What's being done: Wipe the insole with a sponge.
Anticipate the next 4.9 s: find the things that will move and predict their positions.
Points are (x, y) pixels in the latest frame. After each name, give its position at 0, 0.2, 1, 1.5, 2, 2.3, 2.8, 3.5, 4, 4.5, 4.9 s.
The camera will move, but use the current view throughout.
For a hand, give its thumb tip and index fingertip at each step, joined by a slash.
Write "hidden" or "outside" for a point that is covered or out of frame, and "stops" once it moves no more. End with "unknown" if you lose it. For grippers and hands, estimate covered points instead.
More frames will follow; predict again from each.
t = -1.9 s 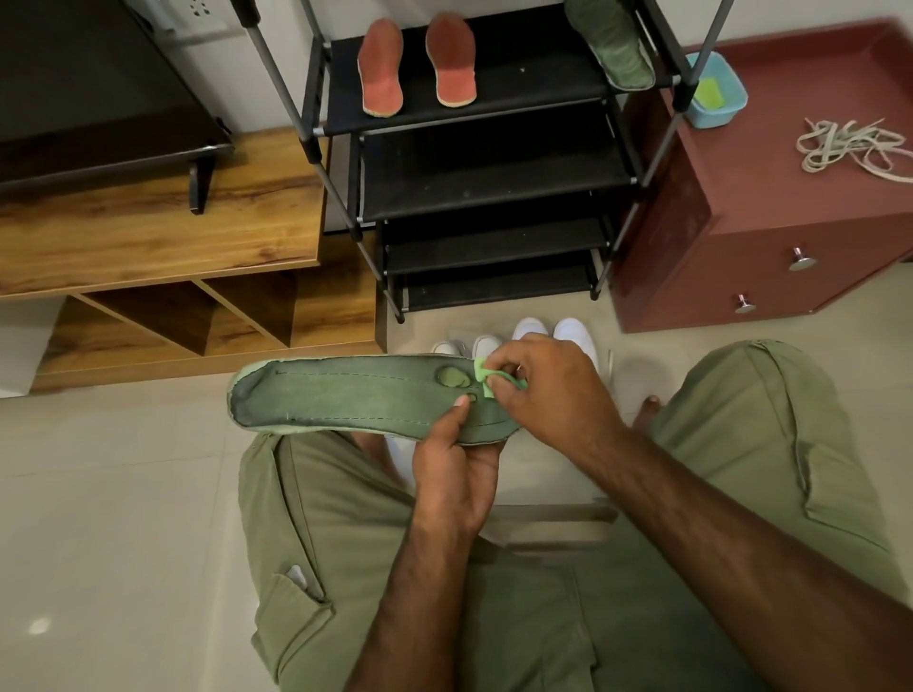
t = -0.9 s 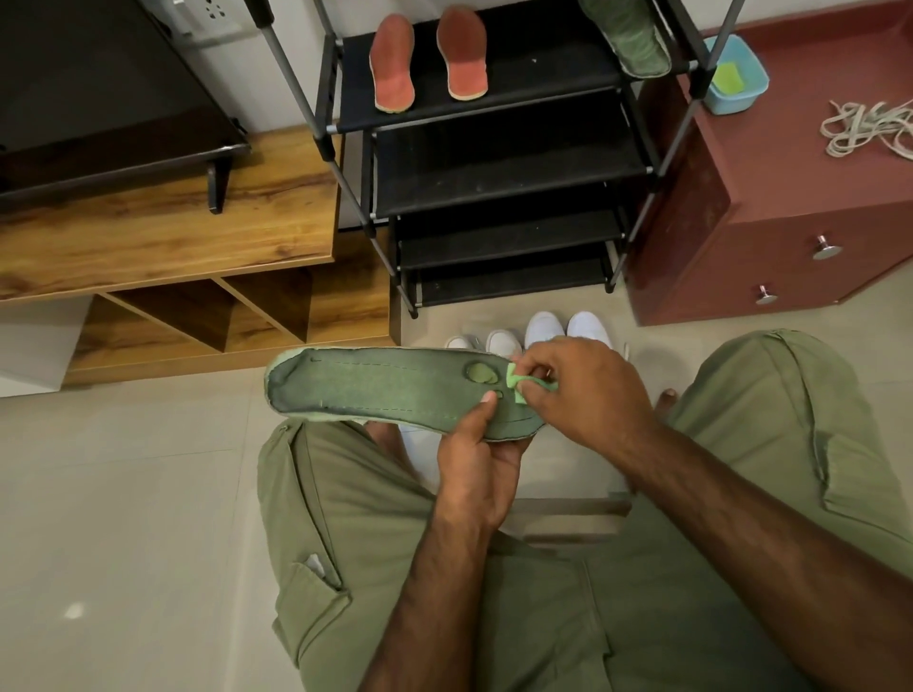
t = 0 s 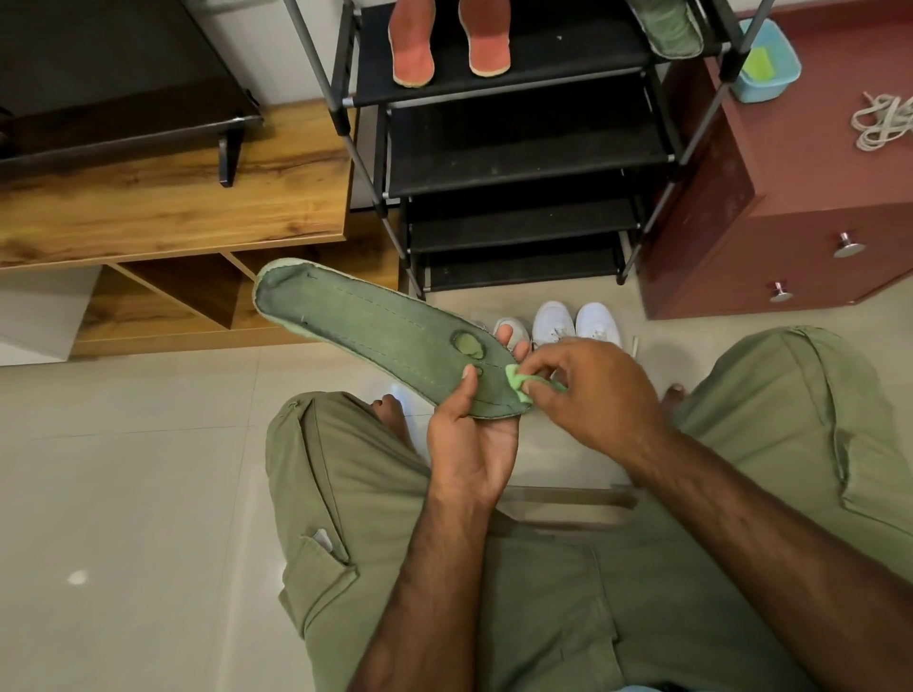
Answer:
green insole with holes: (392, 335) (400, 337) (391, 340) (394, 341) (398, 345) (417, 328) (557, 319) (596, 26) outside (574, 10) (574, 10)
light green sponge cloth: (521, 382) (493, 417) (505, 391) (515, 369) (509, 402) (542, 391) (655, 215) (616, 102) (586, 34) (593, 128) (563, 261)
left hand: (474, 371)/(493, 345) (476, 375)/(506, 355) (473, 376)/(498, 350) (479, 377)/(500, 351) (468, 374)/(499, 349) (476, 356)/(488, 341) (501, 388)/(504, 369) (579, 100)/(587, 99) (566, 57)/(557, 57) (579, 138)/(590, 105) (567, 270)/(571, 263)
right hand: (519, 382)/(516, 371) (498, 416)/(489, 403) (508, 396)/(500, 384) (517, 374)/(512, 362) (510, 406)/(507, 401) (540, 388)/(537, 378) (648, 216)/(648, 195) (611, 121)/(611, 105) (586, 48)/(587, 27) (598, 130)/(594, 119) (586, 247)/(580, 245)

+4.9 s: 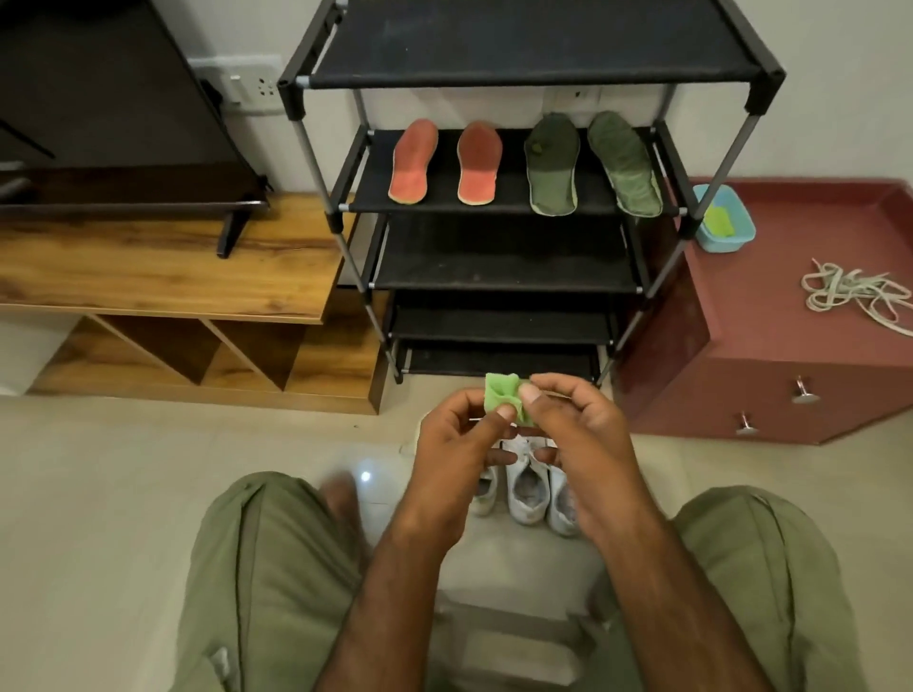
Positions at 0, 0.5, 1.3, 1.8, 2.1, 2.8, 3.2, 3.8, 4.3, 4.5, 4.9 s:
light green sponge cloth: (505, 397) (511, 408) (501, 425) (513, 449) (512, 452) (512, 443) (515, 447) (533, 430) (595, 349) (625, 279) (642, 210)
left hand: (508, 407)/(515, 398) (498, 426)/(504, 429) (486, 423)/(476, 402) (460, 449)/(490, 441) (484, 463)/(487, 446) (491, 436)/(500, 428) (505, 440)/(508, 440) (512, 427)/(517, 425) (582, 341)/(588, 348) (609, 279)/(616, 283) (644, 232)/(648, 218)
right hand: (527, 388)/(524, 383) (511, 419)/(516, 398) (520, 423)/(508, 414) (524, 419)/(514, 419) (527, 420)/(522, 416) (504, 441)/(520, 402) (529, 420)/(523, 424) (534, 414)/(528, 419) (593, 340)/(586, 336) (625, 269)/(616, 268) (646, 200)/(645, 199)

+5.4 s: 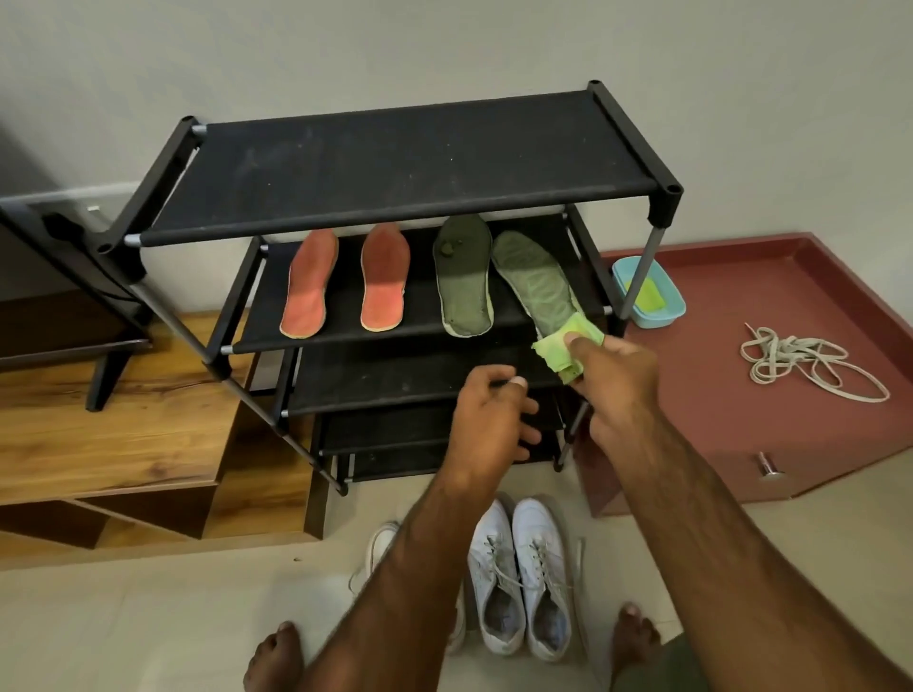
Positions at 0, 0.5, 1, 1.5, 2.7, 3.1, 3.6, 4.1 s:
green patterned insole: (542, 290) (486, 454) (431, 590) (450, 635) (482, 682) (497, 669) (498, 688) outside
light green sponge cloth: (565, 347) (552, 592) (604, 626) (621, 583) outside outside outside outside
left hand: (516, 380)/(518, 369) (453, 444)/(483, 444) (239, 571)/(320, 573) outside/(362, 626) outside/(395, 687) outside/(401, 682) outside/(395, 674) outside
right hand: (568, 335)/(569, 333) (553, 572)/(545, 563) (583, 603)/(574, 590) (604, 556)/(589, 556) outside outside outside outside

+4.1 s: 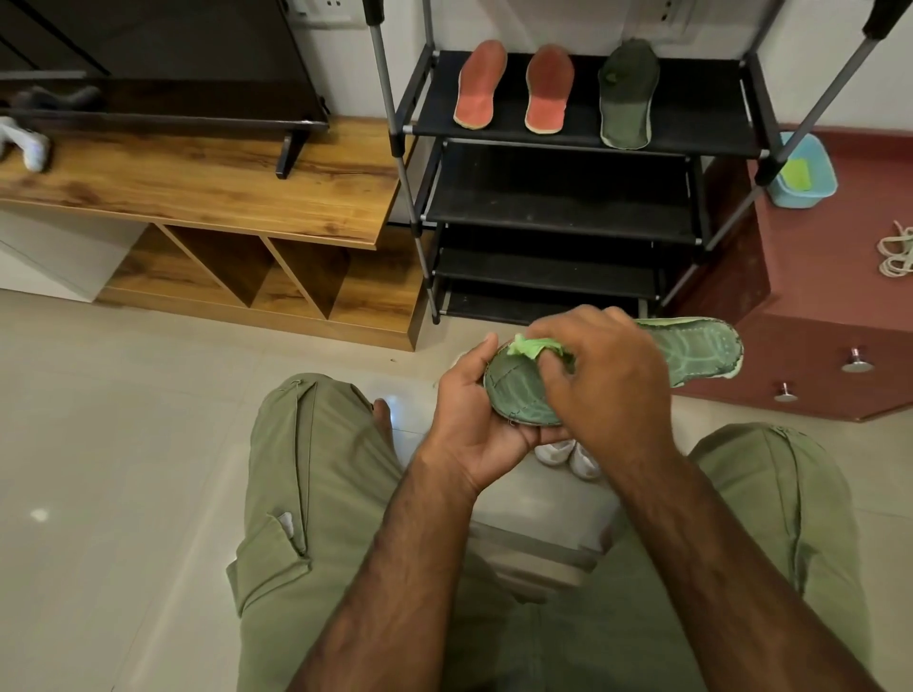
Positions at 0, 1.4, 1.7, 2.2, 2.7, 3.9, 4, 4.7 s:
green patterned insole: (621, 360) (605, 354) (603, 359) (597, 359) (600, 356) (590, 352) (589, 349) (538, 347)
light green sponge cloth: (535, 348) (504, 383) (505, 386) (502, 387) (522, 364) (515, 382) (509, 381) (504, 403)
left hand: (500, 338)/(559, 349) (487, 350)/(546, 360) (490, 352)/(550, 362) (499, 352)/(551, 369) (501, 356)/(552, 361) (498, 355)/(546, 359) (498, 359)/(543, 363) (452, 378)/(502, 370)
right hand: (549, 352)/(533, 334) (513, 384)/(491, 371) (514, 384)/(491, 372) (506, 385)/(490, 369) (515, 360)/(508, 348) (498, 379)/(500, 369) (496, 382)/(496, 379) (517, 421)/(492, 382)

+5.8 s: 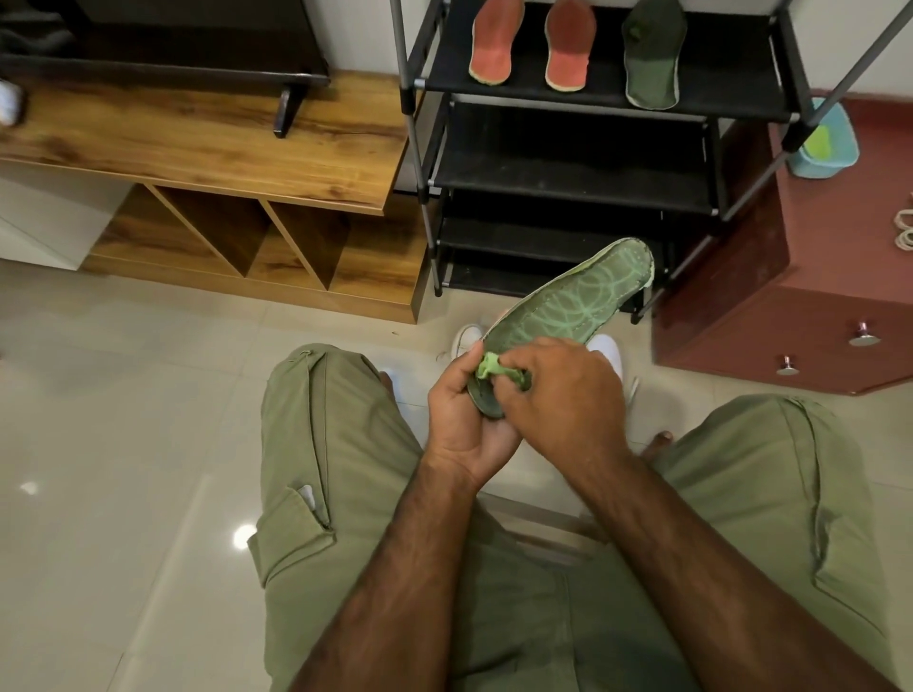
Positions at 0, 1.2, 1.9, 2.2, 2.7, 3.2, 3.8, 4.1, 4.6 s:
green patterned insole: (564, 314) (574, 329) (555, 337) (558, 335) (558, 333) stops
light green sponge cloth: (499, 371) (561, 349) (510, 417) (516, 416) (518, 410) (501, 417) (515, 410) (515, 408) (509, 415)
left hand: (490, 349)/(534, 350) (508, 364)/(540, 355) (496, 362)/(533, 359) (494, 364)/(535, 360) (493, 359)/(539, 360) (488, 358)/(537, 358) stops
right hand: (498, 373)/(496, 359) (556, 360)/(553, 343) (534, 425)/(511, 412) (539, 421)/(514, 407) (543, 414)/(519, 399) (527, 423)/(500, 408) (539, 414)/(514, 397) (540, 413)/(517, 397) (536, 419)/(510, 406)

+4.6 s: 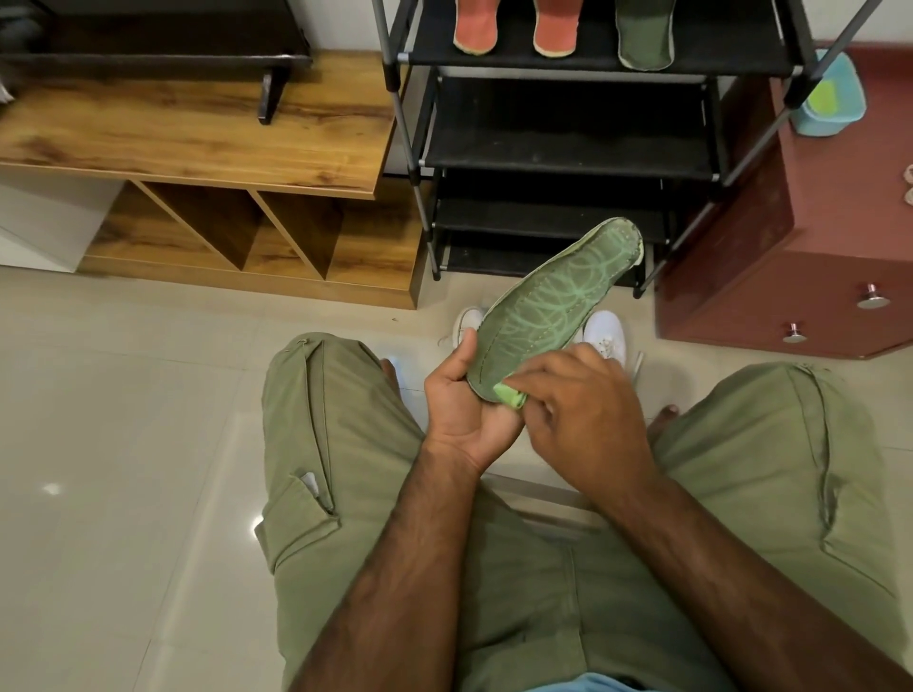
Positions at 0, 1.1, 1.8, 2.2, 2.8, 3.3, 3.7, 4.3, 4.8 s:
green patterned insole: (553, 302) (567, 302) (563, 312) (570, 322) (602, 333) (603, 339) (603, 341) (579, 343) (587, 325)
light green sponge cloth: (509, 394) (494, 370) (484, 385) (561, 323) (487, 337) (487, 370) (485, 377) (584, 299) (543, 314)
left hand: (484, 335)/(535, 335) (486, 329)/(549, 343) (482, 336)/(536, 353) (493, 346)/(536, 328) (481, 323)/(531, 326) (484, 322)/(537, 325) (484, 328)/(534, 330) (493, 348)/(535, 330) (519, 349)/(543, 315)
right hand: (537, 397)/(510, 385) (520, 367)/(496, 355) (499, 383)/(476, 376) (587, 359)/(564, 310) (501, 352)/(493, 329) (493, 371)/(487, 358) (489, 380)/(482, 373) (585, 310)/(582, 297) (556, 327)/(546, 303)

